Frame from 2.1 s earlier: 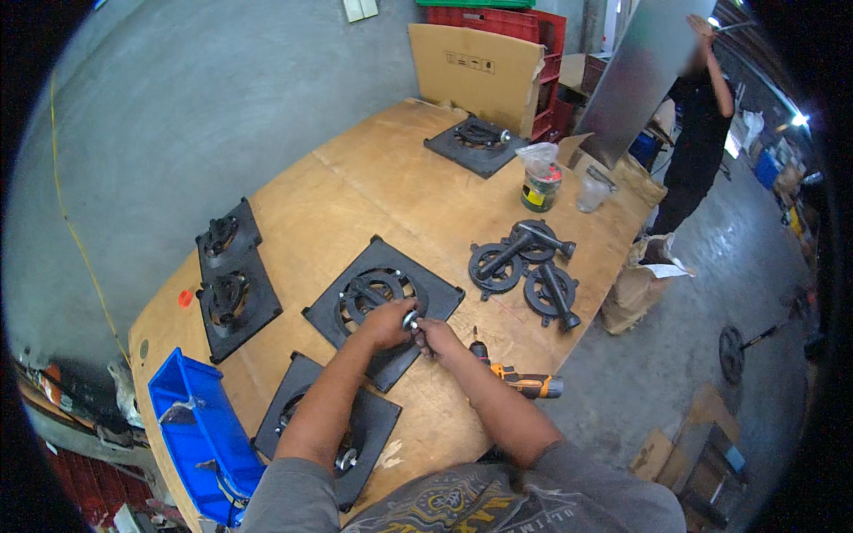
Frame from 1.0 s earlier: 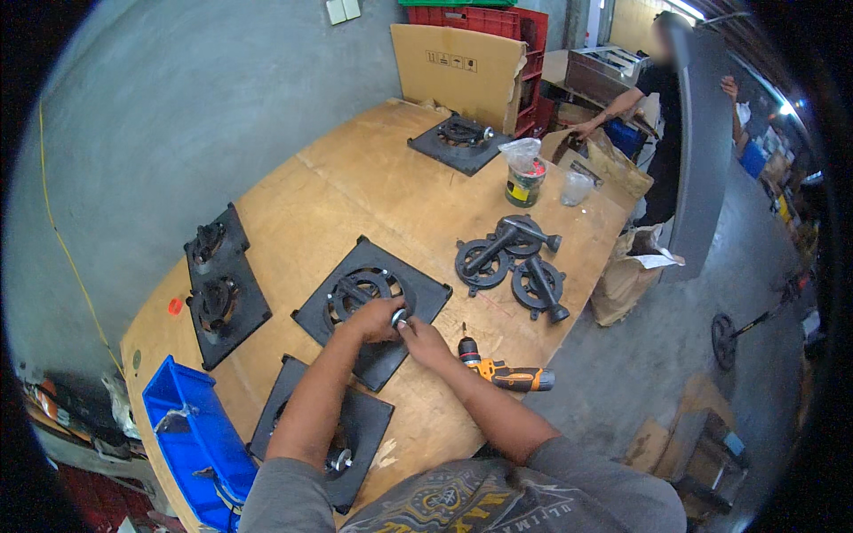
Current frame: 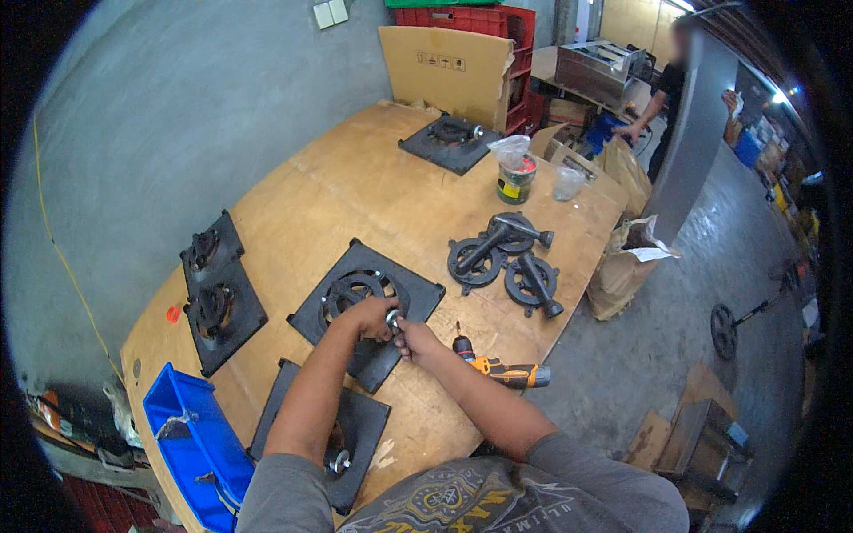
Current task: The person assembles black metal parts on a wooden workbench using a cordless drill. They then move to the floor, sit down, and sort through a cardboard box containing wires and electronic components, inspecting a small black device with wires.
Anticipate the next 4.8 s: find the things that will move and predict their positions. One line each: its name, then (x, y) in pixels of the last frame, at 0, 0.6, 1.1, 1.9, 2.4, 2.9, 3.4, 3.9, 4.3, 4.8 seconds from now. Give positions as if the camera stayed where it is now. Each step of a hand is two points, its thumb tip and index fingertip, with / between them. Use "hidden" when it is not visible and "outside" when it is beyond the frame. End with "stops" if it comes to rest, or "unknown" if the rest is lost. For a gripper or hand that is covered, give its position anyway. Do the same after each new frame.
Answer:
black square burner plate with silver disc: (365, 305) (365, 305) (365, 305) (370, 304) (378, 233) (416, 190) stops
black square burner plate with silver disc: (328, 434) (328, 434) (328, 434) (328, 434) (328, 434) (328, 434) (328, 434) (314, 444) (313, 435) (307, 444)
left hand: (388, 338)/(401, 309) (386, 339)/(399, 309) (387, 339)/(398, 311) (393, 301)/(359, 294) (391, 232)/(373, 230) (432, 184)/(411, 182) (397, 309)/(373, 303) (323, 449)/(308, 454) (332, 449)/(320, 452) (279, 488)/(276, 486)
right hand: (398, 316)/(394, 333) (394, 320)/(392, 330) (395, 322)/(402, 327) (577, 294)/(579, 291) (571, 283)/(575, 272) (572, 286)/(574, 275) (573, 272)/(576, 264) (579, 242)/(583, 231) (521, 293)/(525, 269) (513, 326)/(519, 313)

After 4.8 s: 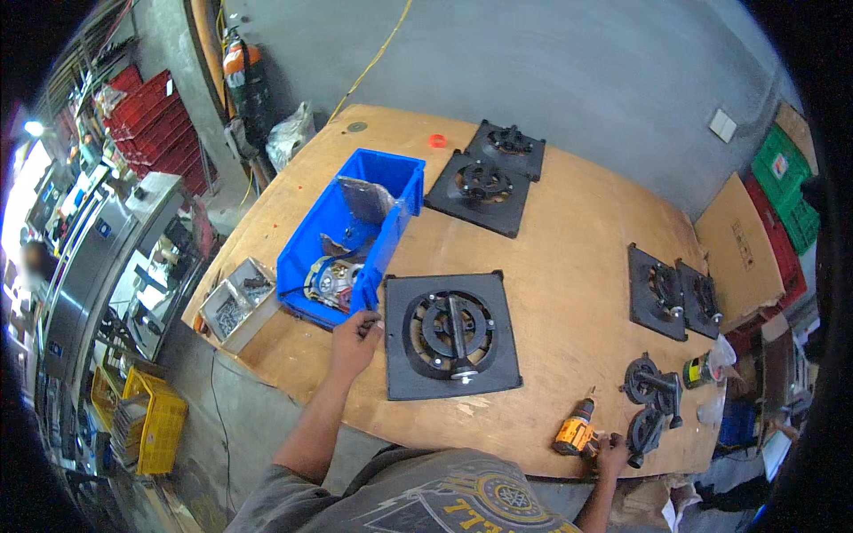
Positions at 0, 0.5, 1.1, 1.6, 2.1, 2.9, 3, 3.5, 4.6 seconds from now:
black square burner plate with silver disc: (450, 334) (450, 334) (476, 331) (592, 358) (695, 305) (696, 300) (700, 298) (709, 297) (709, 297)
left hand: (381, 326)/(377, 321) (394, 319)/(386, 312) (470, 329)/(464, 290) (572, 335)/(576, 309) (695, 271)/(692, 257) (701, 279)/(697, 266) (702, 277)/(698, 264) (593, 313)/(585, 298) (493, 203)/(484, 184)
right hand: (604, 438)/(613, 436) (593, 432)/(596, 431) (587, 438)/(594, 434) (650, 444)/(652, 441) (660, 429)/(663, 427) (656, 434)/(659, 432) (657, 432)/(660, 431) (663, 434)/(667, 433) (574, 530)/outside

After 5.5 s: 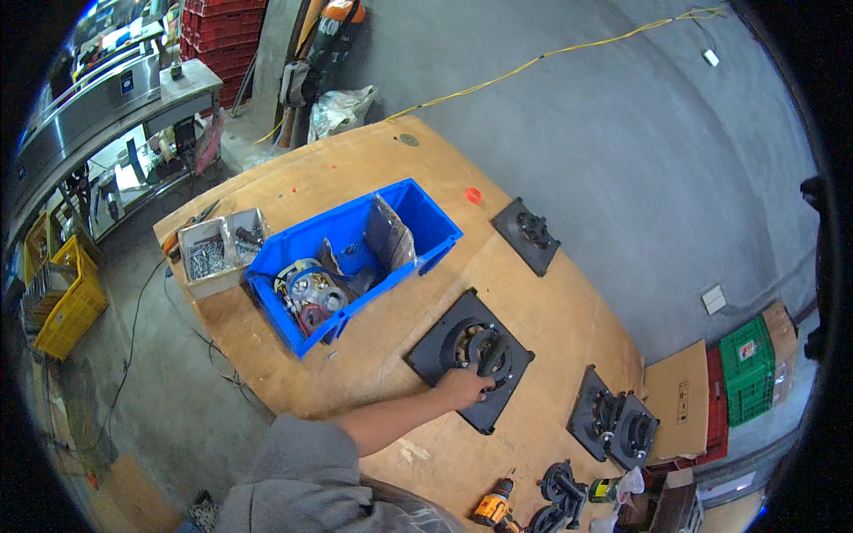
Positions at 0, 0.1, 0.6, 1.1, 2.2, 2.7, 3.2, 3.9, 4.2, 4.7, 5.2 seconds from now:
black square burner plate: (471, 360) (462, 370) (447, 395) (443, 388) hidden hidden (437, 375) (437, 375) (437, 375) (437, 375) hidden
blue plastic parts bin: (350, 263) (350, 263) (350, 263) (350, 263) (374, 279) (171, 199) (111, 152) (130, 141) (152, 110) (201, 94) (230, 61)
left hand: (481, 398)/(489, 386) (472, 413)/(481, 400) (408, 436)/(413, 413) (242, 402)/(237, 396) (179, 463)/(181, 467) (78, 291)/(80, 288) (91, 158)/(93, 151) (109, 125)/(112, 123) (135, 93)/(135, 91) (179, 78)/(176, 77) (212, 44)/(209, 43)
right hand: outside outside/(467, 532) (448, 498)/(450, 491) (455, 399)/(461, 394) (442, 297)/(452, 269) (251, 238)/(283, 199) (122, 177)/(136, 163) (228, 260)/(238, 266) (212, 265)/(216, 273) (269, 213)/(271, 218) (282, 74)/(282, 71)

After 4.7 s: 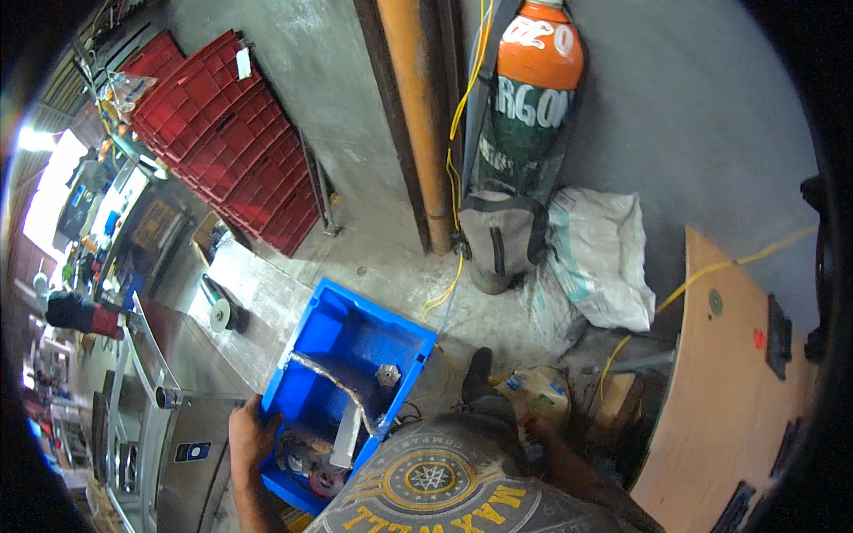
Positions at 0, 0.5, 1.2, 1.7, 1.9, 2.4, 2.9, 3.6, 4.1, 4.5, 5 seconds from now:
blue plastic parts bin: (343, 393) (342, 316) (293, 202) (235, 186) (198, 216) (153, 256) (142, 252) (152, 292) (147, 319) (141, 302) (148, 283)
left hand: (278, 421)/(266, 417) (275, 341)/(262, 340) (250, 204)/(240, 198) (200, 207)/(192, 207) (166, 234)/(159, 238) (131, 260)/(125, 267) (126, 259)/(123, 266) (142, 303)/(140, 310) (135, 326)/(132, 333) (130, 313)/(126, 316) (136, 294)/(134, 298)
right hand: (530, 414)/(529, 412) (468, 250)/(454, 235) (430, 200)/(425, 193) (373, 175)/(376, 176) (362, 172)/(363, 170) (367, 195)/(365, 191) (270, 165)/(276, 164) (248, 156)/(252, 153) (264, 168)/(272, 168) (232, 220)/(240, 221) (204, 242)/(212, 242)

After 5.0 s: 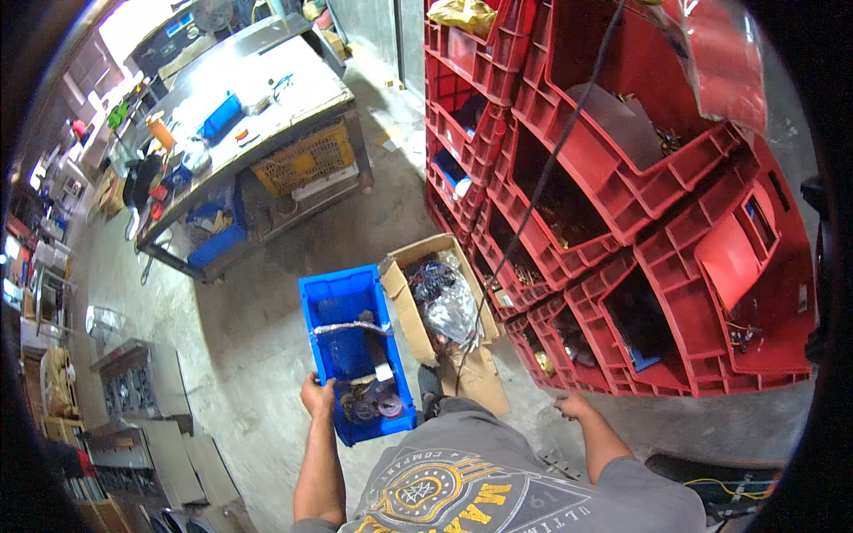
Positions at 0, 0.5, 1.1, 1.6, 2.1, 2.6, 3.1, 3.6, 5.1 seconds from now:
blue plastic parts bin: (355, 352) (353, 311) (379, 322) (379, 318) (365, 306) (369, 296) stops
left hand: (332, 382)/(320, 379) (338, 343)/(329, 338) (363, 340)/(356, 336) (363, 330)/(357, 329) (348, 314)/(341, 311) (351, 305)/(345, 303) (353, 308)/(346, 307) stops
right hand: (551, 404)/(553, 400) (475, 362)/(479, 358) (482, 325)/(503, 318) (493, 325)/(507, 315) (486, 330)/(505, 314) (474, 301)/(483, 289) (460, 217)/(465, 217) (455, 231)/(465, 235) (458, 234)/(462, 237)

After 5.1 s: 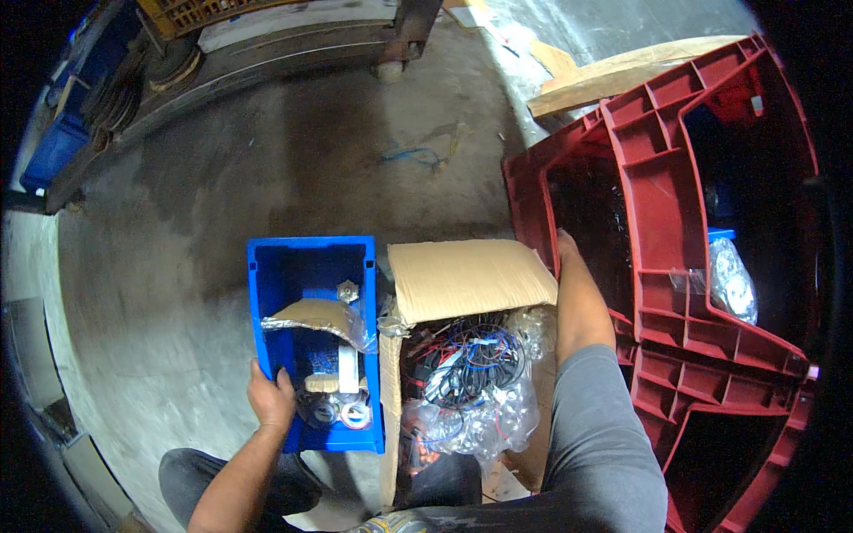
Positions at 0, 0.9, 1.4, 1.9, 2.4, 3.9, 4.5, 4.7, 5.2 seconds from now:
blue plastic parts bin: (316, 341) (328, 337) (329, 340) (329, 338) (338, 341) (327, 224) (416, 188) (374, 191) (382, 194)
handful of shiny round metal parts: hidden hidden hidden (572, 239) (400, 230) (463, 192) stops
left hand: (281, 370)/(266, 362) (283, 372)/(269, 367) (285, 372)/(270, 367) (288, 365)/(272, 358) (291, 355)/(280, 350) (290, 282)/(298, 268) (336, 259)/(355, 210) (321, 276)/(323, 223) (326, 290)/(327, 233)
right hand: (536, 237)/(536, 242) (541, 227)/(534, 232) (549, 225)/(537, 232) (572, 228)/(570, 235) (381, 263)/(402, 221) (482, 458)/(495, 434) (448, 292)/(462, 289) (427, 291)/(440, 281) (521, 379)/(515, 358)

